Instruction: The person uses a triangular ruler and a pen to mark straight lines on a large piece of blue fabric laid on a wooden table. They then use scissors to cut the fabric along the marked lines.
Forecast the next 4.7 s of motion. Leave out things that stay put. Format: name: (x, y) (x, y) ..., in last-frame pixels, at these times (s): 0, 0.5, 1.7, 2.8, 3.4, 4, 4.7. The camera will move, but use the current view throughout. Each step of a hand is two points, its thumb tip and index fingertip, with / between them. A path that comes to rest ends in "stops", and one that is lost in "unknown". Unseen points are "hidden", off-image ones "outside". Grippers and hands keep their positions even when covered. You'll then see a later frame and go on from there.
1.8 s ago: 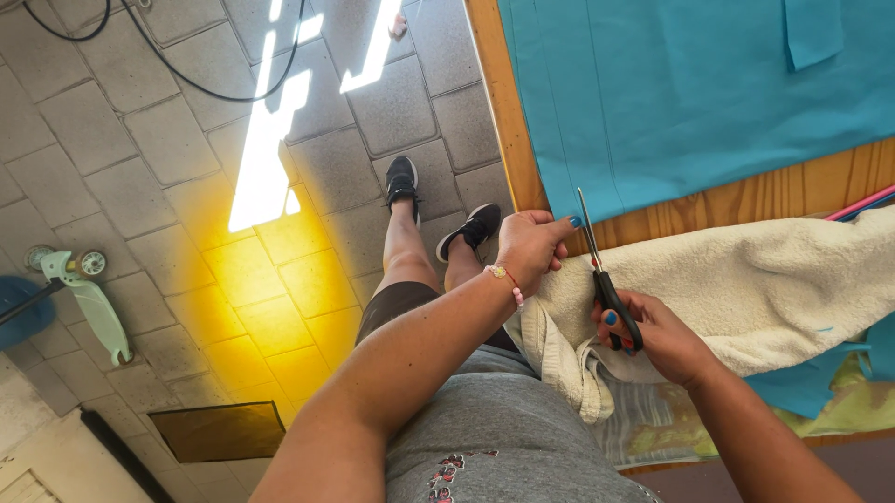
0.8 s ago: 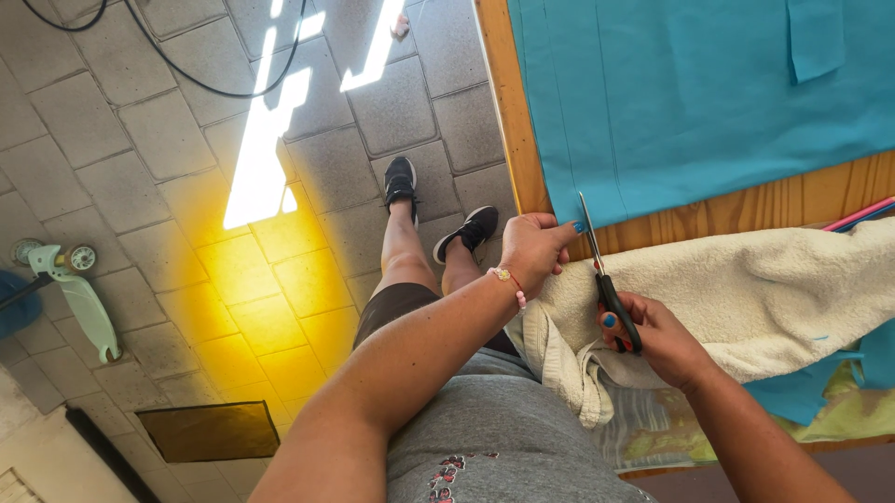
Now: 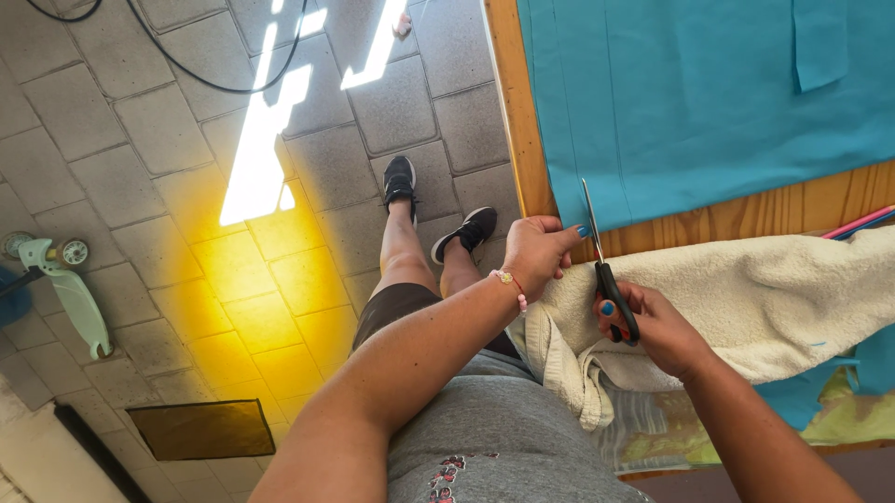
black-handled scissors: (603, 270) (602, 260) (600, 245) (597, 223) (597, 212) (594, 208) (592, 191)
right hand: (593, 302)/(602, 315) (592, 292)/(599, 306) (589, 275)/(598, 294) (590, 255)/(599, 271) (590, 244)/(596, 257) (588, 239)/(594, 254) (583, 226)/(594, 242)

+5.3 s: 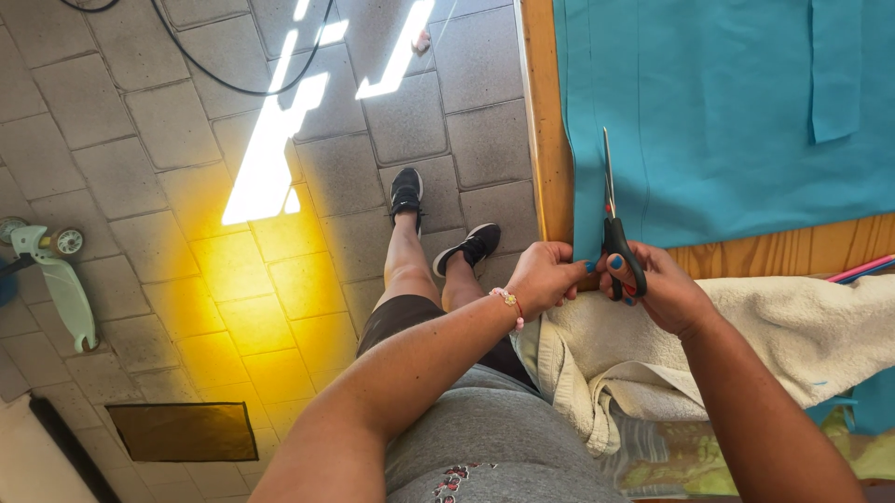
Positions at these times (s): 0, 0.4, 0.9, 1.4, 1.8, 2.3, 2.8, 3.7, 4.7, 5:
black-handled scissors: (614, 224) (612, 224) (613, 207) (612, 202) (612, 187) (608, 184) (610, 174) (608, 156) (606, 130) (606, 111)
right hand: (605, 255)/(608, 269) (601, 254)/(609, 270) (603, 239)/(608, 256) (602, 234)/(609, 251) (604, 221)/(609, 238) (601, 216)/(606, 234) (601, 205)/(605, 226) (600, 189)/(606, 213) (598, 165)/(601, 188) (599, 148)/(599, 172)

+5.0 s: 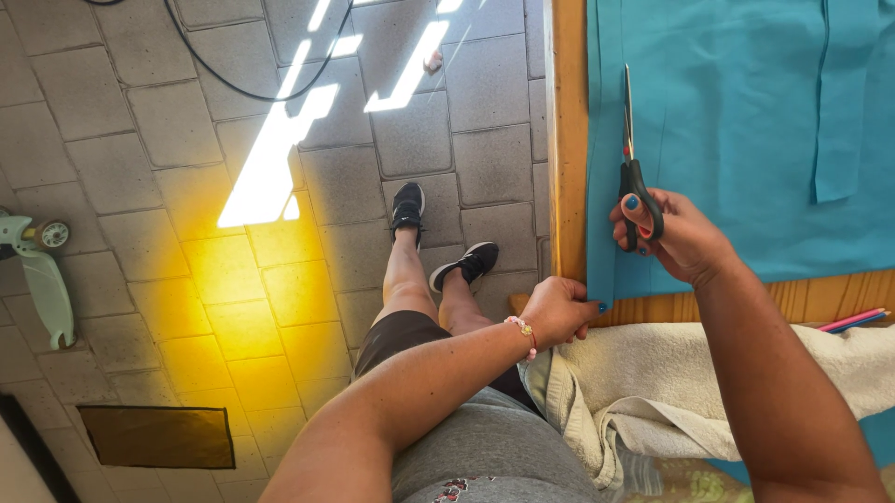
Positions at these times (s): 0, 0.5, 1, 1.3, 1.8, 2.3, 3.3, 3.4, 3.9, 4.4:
black-handled scissors: (631, 163) (630, 161) (630, 146) (630, 140) (632, 131) (631, 112) (631, 92) (629, 94) (630, 73) (629, 73)
right hand: (622, 198)/(619, 219) (623, 194)/(622, 215) (622, 180)/(619, 203) (622, 172)/(618, 195) (623, 164)/(621, 189) (622, 146)/(618, 171) (622, 126)/(618, 155) (622, 126)/(618, 155) (622, 104)/(617, 136) (620, 104)/(619, 135)

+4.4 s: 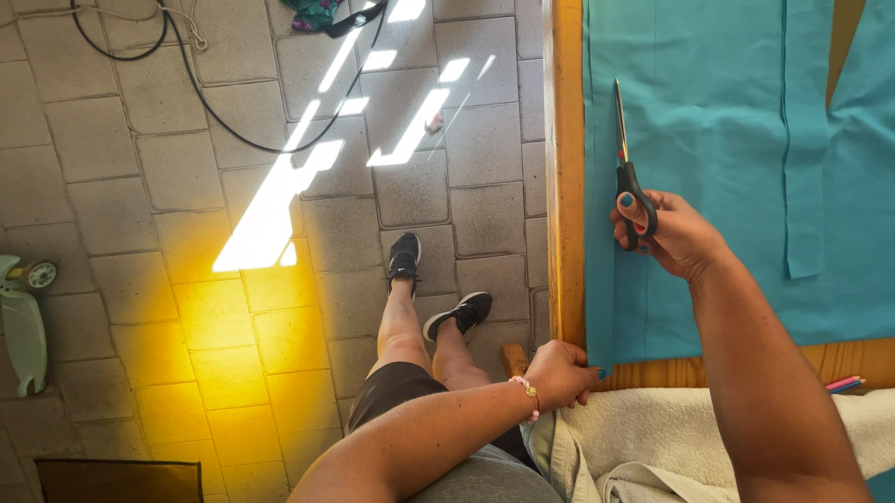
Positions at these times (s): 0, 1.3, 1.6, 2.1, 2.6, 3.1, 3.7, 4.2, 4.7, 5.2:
black-handled scissors: (625, 168) (620, 155) (618, 159) (620, 159) (621, 156) (626, 129) (629, 104) (632, 91) (631, 80) (630, 79)
left hand: (596, 375)/(597, 385) (558, 188)/(591, 121) (552, 156)/(610, 83) (565, 154)/(611, 95) (565, 153)/(610, 98) (562, 156)/(606, 101) (561, 155)/(606, 100) (561, 154)/(607, 99) stops
right hand: (618, 193)/(617, 218) (604, 190)/(617, 217) (603, 196)/(617, 212) (606, 189)/(614, 203) (609, 188)/(616, 201) (615, 159)/(620, 176) (620, 129)/(623, 154) (622, 114)/(626, 142) (621, 103)/(625, 131) (622, 100)/(625, 128)

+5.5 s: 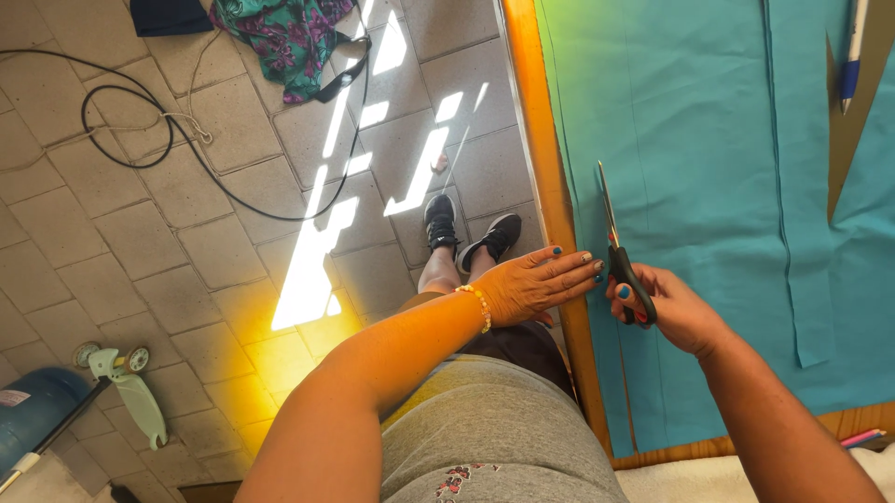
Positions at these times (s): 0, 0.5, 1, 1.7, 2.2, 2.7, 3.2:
black-handled scissors: (617, 250) (614, 238) (615, 233) (613, 214) (611, 206) (610, 194) (608, 181)
right hand: (612, 283)/(618, 297) (608, 272)/(616, 288) (611, 265)/(619, 281) (608, 249)/(617, 266) (605, 239)/(616, 257) (603, 228)/(618, 250) (600, 216)/(616, 239)

